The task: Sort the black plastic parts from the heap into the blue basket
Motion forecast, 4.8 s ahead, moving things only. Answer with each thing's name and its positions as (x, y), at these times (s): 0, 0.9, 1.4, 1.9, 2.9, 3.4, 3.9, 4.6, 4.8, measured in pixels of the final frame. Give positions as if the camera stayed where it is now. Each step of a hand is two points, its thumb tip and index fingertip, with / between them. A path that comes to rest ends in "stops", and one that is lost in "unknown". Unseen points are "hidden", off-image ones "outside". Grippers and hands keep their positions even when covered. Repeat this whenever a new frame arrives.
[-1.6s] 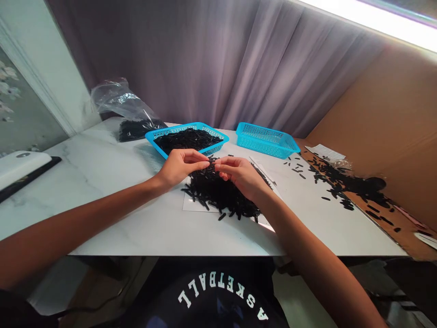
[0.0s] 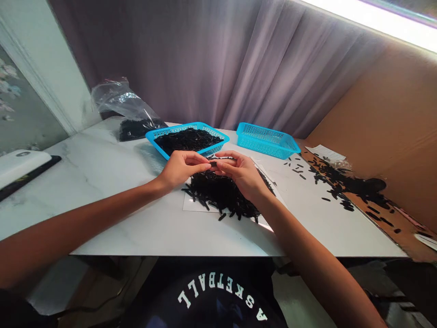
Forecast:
left hand: (214, 166)/(210, 164) (214, 166)/(210, 164) (217, 171)/(210, 164) (215, 168)/(210, 163) (214, 164)/(212, 165) (216, 165)/(212, 166) (218, 165)/(212, 166) (207, 170)/(213, 175) (208, 172)/(212, 179)

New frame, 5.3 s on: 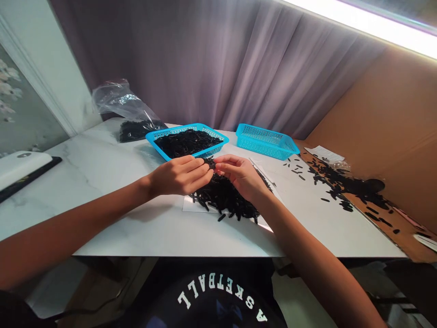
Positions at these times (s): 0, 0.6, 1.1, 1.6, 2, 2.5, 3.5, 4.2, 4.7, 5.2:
small black plastic part: (212, 166) (212, 166) (212, 167) (213, 169) (192, 141) hidden hidden hidden hidden hidden
heap of black plastic parts: (223, 195) (223, 195) (223, 195) (223, 195) (223, 195) (223, 195) (235, 187) (240, 183) (230, 167) (229, 169)
left hand: (207, 176)/(211, 181) (206, 171)/(211, 177) (205, 171)/(209, 173) (204, 178)/(210, 180) (189, 147)/(186, 152) (205, 176)/(204, 169) (217, 206)/(217, 163) (224, 204)/(227, 163) (254, 223)/(268, 221) (251, 218)/(259, 214)
right hand: (216, 166)/(215, 162) (215, 166)/(215, 164) (216, 166)/(216, 163) (216, 171)/(215, 162) (209, 174)/(207, 169) (209, 184)/(207, 182) (250, 171)/(248, 164) (251, 150)/(243, 155) (235, 148)/(223, 156) (235, 155)/(224, 160)

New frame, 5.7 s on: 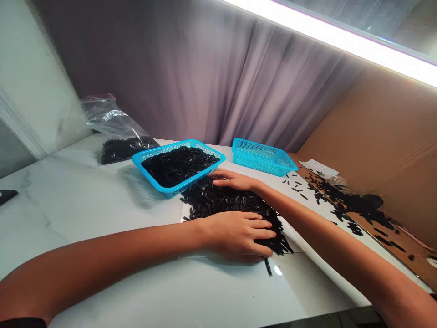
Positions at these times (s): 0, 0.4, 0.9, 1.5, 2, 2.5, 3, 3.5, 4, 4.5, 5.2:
heap of black plastic parts: (232, 206) (232, 204) (229, 206) (230, 206) (227, 208) (228, 210) (228, 214) (227, 212) (227, 210) (225, 202) (231, 202)
left hand: (263, 257)/(270, 252) (264, 258)/(267, 253) (261, 258)/(264, 254) (262, 258)/(265, 253) (263, 259)/(265, 255) (265, 257)/(269, 252) (270, 255)/(275, 244) (264, 257)/(269, 253) (264, 258)/(269, 254) (264, 249)/(263, 247) (259, 250)/(266, 245)
right hand: (213, 183)/(205, 178) (210, 189)/(204, 178) (203, 188)/(201, 175) (199, 194)/(198, 179) (198, 195)/(192, 182) (192, 197)/(192, 185) (178, 219)/(169, 198) (189, 208)/(181, 199) (196, 202)/(188, 190) (262, 199)/(249, 180) (262, 259)/(262, 203)

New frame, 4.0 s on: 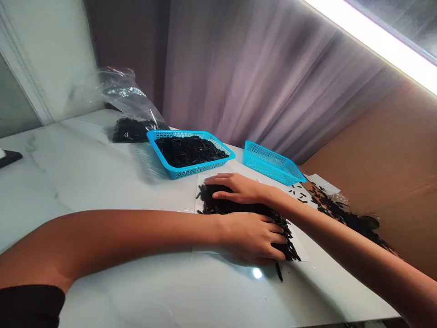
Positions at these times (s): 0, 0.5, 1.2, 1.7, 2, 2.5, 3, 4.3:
heap of black plastic parts: (242, 210) (244, 203) (255, 205) (255, 205) (263, 212) (258, 214) (253, 221) (250, 223)
left hand: (277, 263)/(279, 260) (277, 254)/(274, 252) (274, 254)/(279, 251) (273, 253)/(283, 251) (274, 271)/(291, 225) (275, 254)/(276, 198) (274, 203)/(258, 169) (261, 183)/(250, 191)
right hand: (213, 197)/(202, 184) (284, 205)/(269, 184) (274, 264)/(279, 209) (288, 243)/(286, 243) (285, 256)/(293, 210) (271, 208)/(267, 194) (249, 214)/(255, 186) (247, 196)/(247, 191)

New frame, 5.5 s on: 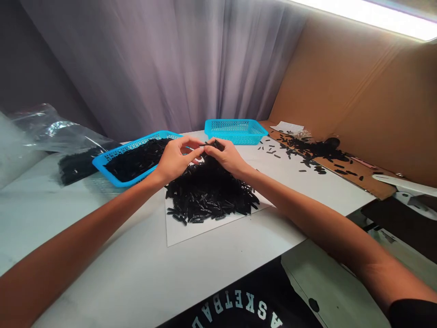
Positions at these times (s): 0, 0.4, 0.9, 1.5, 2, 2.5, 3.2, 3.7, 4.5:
small black plastic part: (207, 144) (204, 148) (205, 148) (205, 145) (206, 144) (207, 144) (209, 146) (211, 151) (213, 154)
left hand: (207, 149)/(205, 145) (204, 151)/(203, 149) (205, 151)/(203, 148) (205, 149)/(203, 146) (205, 146)/(203, 145) (204, 145)/(205, 144) (208, 148)/(207, 146) (214, 157)/(206, 153) (217, 153)/(208, 151)
right hand: (204, 148)/(207, 152) (202, 164)/(201, 160) (208, 148)/(208, 151) (208, 148)/(209, 148) (209, 145)/(210, 148) (210, 143)/(212, 149) (214, 146)/(213, 149) (214, 147)/(213, 151) (211, 150)/(208, 157)

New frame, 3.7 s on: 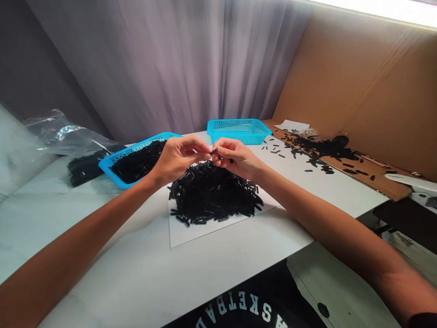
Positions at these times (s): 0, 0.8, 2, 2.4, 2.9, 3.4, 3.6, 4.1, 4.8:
small black plastic part: (213, 152) (215, 156) (216, 151) (216, 150) (161, 137) hidden hidden hidden hidden
small black plastic part: hidden hidden (229, 162) (228, 162) (228, 161) (229, 159) (219, 150) (210, 144) (217, 150)
left hand: (216, 158)/(209, 154) (220, 154)/(211, 152) (224, 154)/(212, 157) (223, 153)/(213, 157) (181, 136)/(174, 130) (216, 149)/(207, 148) (213, 149)/(203, 146) (211, 145)/(208, 144) (217, 152)/(215, 145)
right hand: (216, 148)/(215, 152) (213, 151)/(211, 158) (220, 149)/(217, 156) (220, 148)/(219, 158) (211, 150)/(209, 140) (212, 145)/(214, 138) (214, 145)/(217, 138) (211, 139)/(215, 150) (213, 139)/(216, 153)

